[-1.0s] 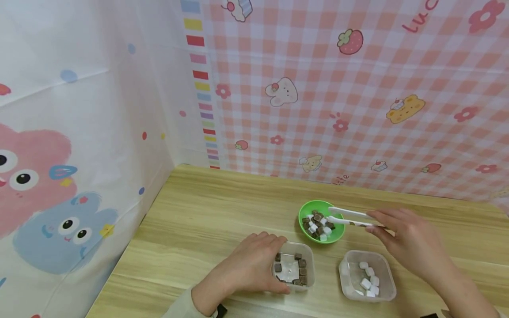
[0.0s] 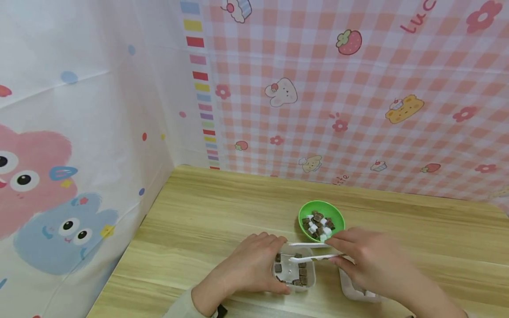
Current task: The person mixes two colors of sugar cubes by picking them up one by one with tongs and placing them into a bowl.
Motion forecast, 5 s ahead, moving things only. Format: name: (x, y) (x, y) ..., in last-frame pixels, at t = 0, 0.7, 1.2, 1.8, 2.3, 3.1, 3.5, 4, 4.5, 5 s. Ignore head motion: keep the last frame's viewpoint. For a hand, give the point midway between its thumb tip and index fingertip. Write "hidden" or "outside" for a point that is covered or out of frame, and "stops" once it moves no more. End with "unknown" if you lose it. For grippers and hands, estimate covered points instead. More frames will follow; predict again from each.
white tongs: (318, 252) (300, 261) (299, 262) (310, 260) (334, 233) (353, 225) (355, 224) (373, 223) (409, 229) (425, 247)
brown sugar cube: (278, 268) (278, 268) (279, 267) (284, 264) (303, 227) hidden hidden hidden hidden hidden
right hand: (320, 247) (305, 258) (304, 255) (314, 256) (339, 235) (354, 227) (357, 226) (372, 226) (407, 231) (421, 248)

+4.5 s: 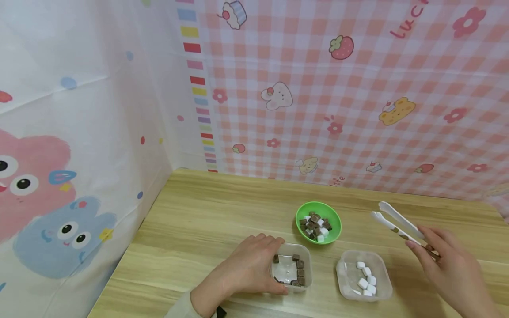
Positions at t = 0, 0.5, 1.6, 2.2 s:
white tongs: (404, 228) (419, 245) (414, 258) (414, 260)
right hand: (402, 231) (416, 247) (412, 261) (410, 266)

